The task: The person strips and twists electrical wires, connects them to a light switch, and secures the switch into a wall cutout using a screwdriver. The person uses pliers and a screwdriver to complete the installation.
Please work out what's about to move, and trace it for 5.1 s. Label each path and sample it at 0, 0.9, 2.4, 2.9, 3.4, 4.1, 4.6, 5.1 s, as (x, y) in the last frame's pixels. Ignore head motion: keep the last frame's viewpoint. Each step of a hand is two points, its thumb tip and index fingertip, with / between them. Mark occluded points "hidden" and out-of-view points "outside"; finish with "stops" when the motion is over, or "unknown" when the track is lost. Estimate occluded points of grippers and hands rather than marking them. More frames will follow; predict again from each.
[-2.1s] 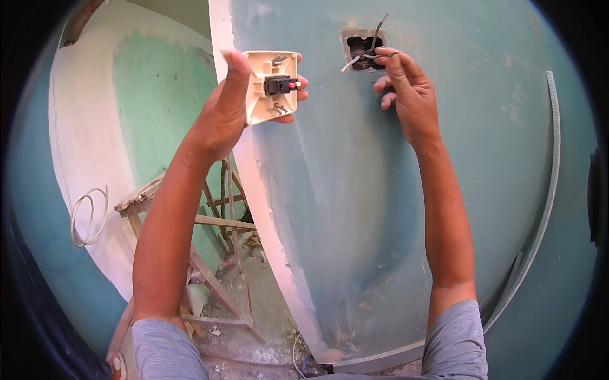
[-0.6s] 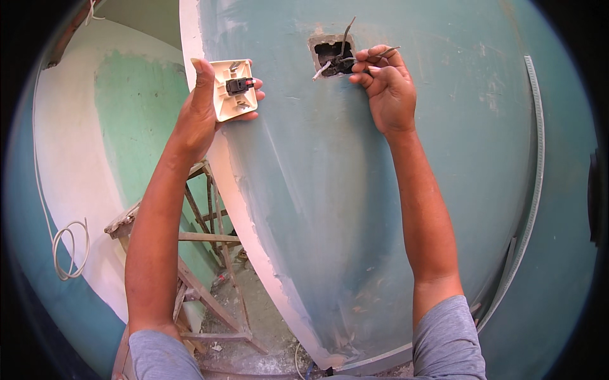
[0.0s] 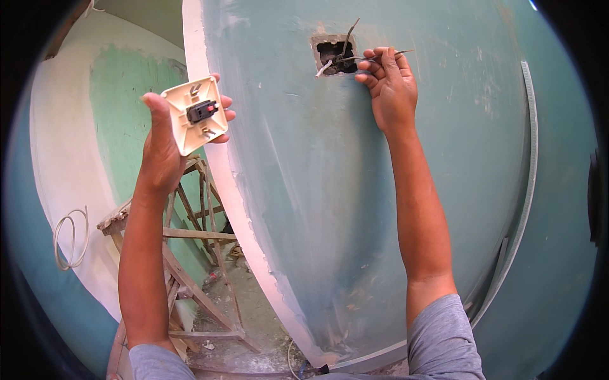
cream light switch: (195, 114) (208, 111) (219, 104) (250, 83) (260, 71) (258, 67) (262, 66) (264, 66)
black electrical wire: (379, 57) (366, 52) (366, 52) (353, 55) (305, 65) (294, 66) stops
left hand: (145, 91)/(215, 80) (163, 84)/(226, 85) (171, 76)/(240, 74) (202, 54)/(268, 57) (220, 48)/(268, 44) (225, 52)/(259, 34) (236, 59)/(264, 34) (246, 71)/(260, 34)
right hand: (391, 49)/(376, 52) (352, 76)/(354, 74) (359, 67)/(358, 58) (362, 54)/(346, 48) (305, 66)/(308, 68) (301, 69)/(308, 71) stops

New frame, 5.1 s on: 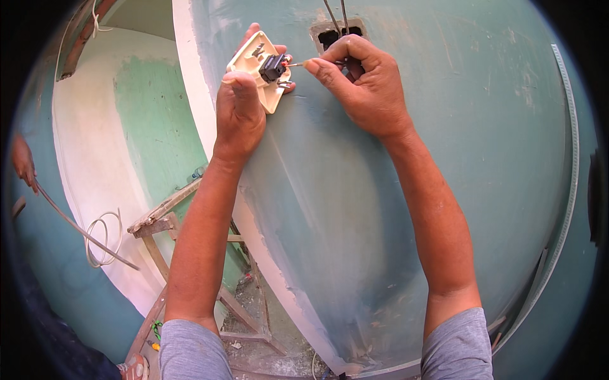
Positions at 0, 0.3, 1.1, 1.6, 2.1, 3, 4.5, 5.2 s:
cream light switch: (264, 68) (265, 69) (270, 70) (269, 63) (268, 61) (273, 59) (282, 62) (281, 61)
black electrical wire: (304, 64) (303, 68) (301, 72) (317, 66) stops
black electrical wire: (331, 15) (331, 15) (331, 15) (331, 15) (317, 11) (323, 38) (318, 61) (317, 62)
left hand: (229, 80)/(260, 31) (257, 99)/(254, 27) (285, 105)/(258, 24) (272, 75)/(266, 27) (260, 76)/(263, 28) (252, 57)/(273, 28) (293, 107)/(266, 19) (284, 106)/(268, 22)
right hand: (312, 66)/(325, 69) (313, 71)/(328, 73) (311, 77)/(316, 72) (352, 28)/(345, 24) (324, 21)/(316, 10) (326, 42)/(320, 45) (329, 57)/(341, 66) (328, 55)/(349, 61)

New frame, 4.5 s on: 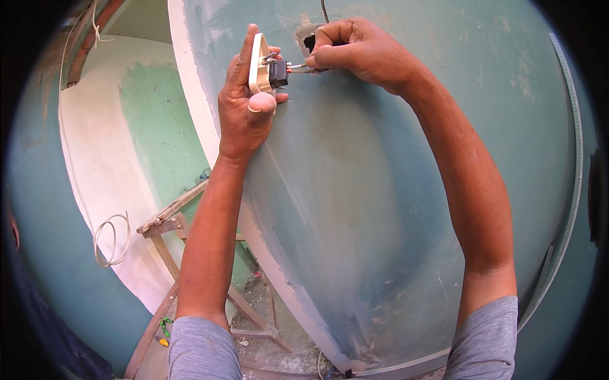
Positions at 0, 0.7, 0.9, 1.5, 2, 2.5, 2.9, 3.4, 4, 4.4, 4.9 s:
left hand: (271, 114)/(252, 29) (263, 113)/(255, 32) (271, 112)/(255, 31) (247, 100)/(254, 30) (251, 101)/(254, 29) (257, 110)/(251, 30) (250, 96)/(255, 31) (253, 91)/(253, 31) (268, 109)/(249, 27) (284, 111)/(250, 26) (290, 114)/(248, 27)
right hand: (312, 61)/(325, 68) (312, 59)/(332, 64) (314, 61)/(332, 65) (316, 57)/(336, 63) (315, 57)/(337, 63) (313, 58)/(337, 64) (317, 56)/(334, 62) (312, 56)/(336, 62) (319, 55)/(340, 62) stops

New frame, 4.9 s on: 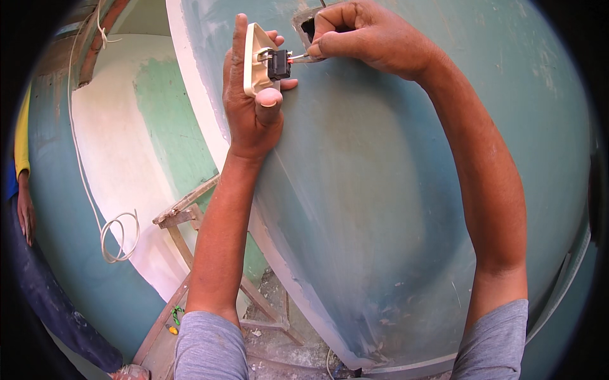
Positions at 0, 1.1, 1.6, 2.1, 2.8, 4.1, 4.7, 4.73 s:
cream light switch: (264, 63) (264, 62) (269, 70) (276, 77) (276, 71) (261, 70) (267, 75) (267, 75)
black electrical wire: (304, 56) (304, 55) (312, 62) (303, 62) (314, 63) (290, 64) (298, 71) (299, 70)
left hand: (278, 106)/(237, 19) (282, 107)/(240, 19) (286, 109)/(248, 33) (277, 86)/(257, 39) (271, 70)/(258, 35) (258, 79)/(247, 37) (277, 87)/(251, 39) (279, 88)/(250, 39)
right hand: (316, 47)/(338, 51) (317, 46)/(339, 51) (319, 52)/(338, 55) (321, 59)/(327, 67) (334, 53)/(346, 68) (304, 55)/(323, 63) (313, 62)/(327, 69) (313, 61)/(328, 69)

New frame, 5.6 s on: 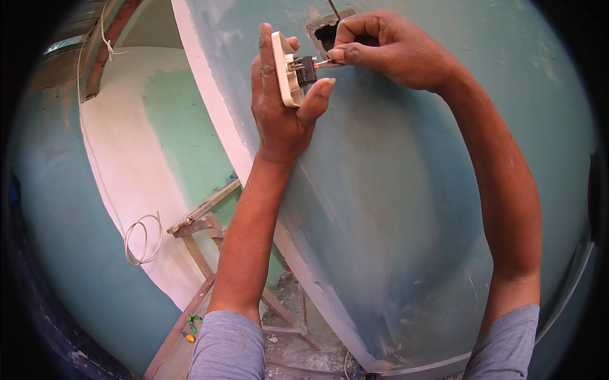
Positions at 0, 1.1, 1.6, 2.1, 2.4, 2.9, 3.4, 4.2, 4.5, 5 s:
black electrical wire: (326, 62) (334, 51) (334, 51) (323, 49) (313, 61) (316, 68) (320, 68) (319, 68) (330, 66) (330, 66)
left hand: (334, 82)/(264, 29) (328, 74)/(279, 39) (330, 77)/(283, 43) (329, 72)/(281, 39) (324, 72)/(282, 38) (326, 75)/(286, 43) (335, 75)/(286, 45) (345, 82)/(300, 48) (351, 82)/(290, 45) (350, 84)/(284, 47)
right hand: (336, 53)/(352, 63) (339, 60)/(345, 57) (344, 60)/(343, 55) (330, 46)/(338, 54) (324, 54)/(335, 62) (329, 59)/(339, 68) (334, 60)/(342, 69) (329, 62)/(335, 60) (341, 36)/(335, 39) (326, 9)/(324, 11)

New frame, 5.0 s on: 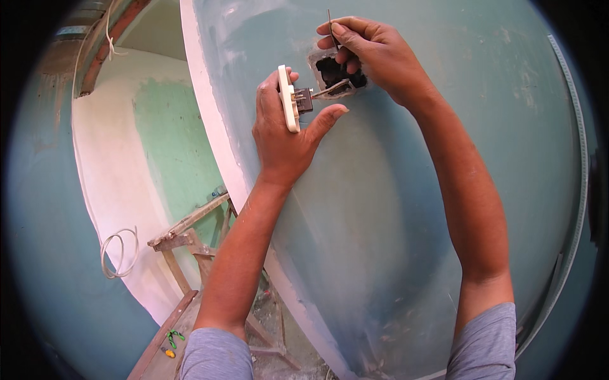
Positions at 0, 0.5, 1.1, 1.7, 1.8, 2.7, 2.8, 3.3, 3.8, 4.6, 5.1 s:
cream light switch: (291, 99) (293, 99) (294, 97) (294, 99) (294, 99) (296, 100) (296, 101) (295, 98) (300, 98) (303, 100) (310, 102)
black electrical wire: (332, 31) (330, 58) (322, 82) (326, 80) (325, 83) (323, 85) (322, 86) (319, 86) (319, 89) (323, 91) (326, 95)
left hand: (343, 110)/(287, 70) (345, 112)/(292, 75) (341, 110)/(293, 72) (347, 114)/(289, 72) (346, 114)/(291, 72) (344, 110)/(296, 81) (343, 109)/(297, 81) (343, 105)/(294, 78) (346, 107)/(295, 77) (342, 107)/(301, 83) (343, 112)/(308, 84)
right hand: (329, 38)/(327, 40) (332, 53)/(330, 69) (331, 78)/(350, 81) (338, 75)/(346, 80) (337, 77)/(345, 81) (332, 80)/(347, 80) (332, 80)/(345, 81) (330, 79)/(343, 83) (332, 81)/(340, 87) (336, 85)/(338, 89) (338, 93)/(340, 95)

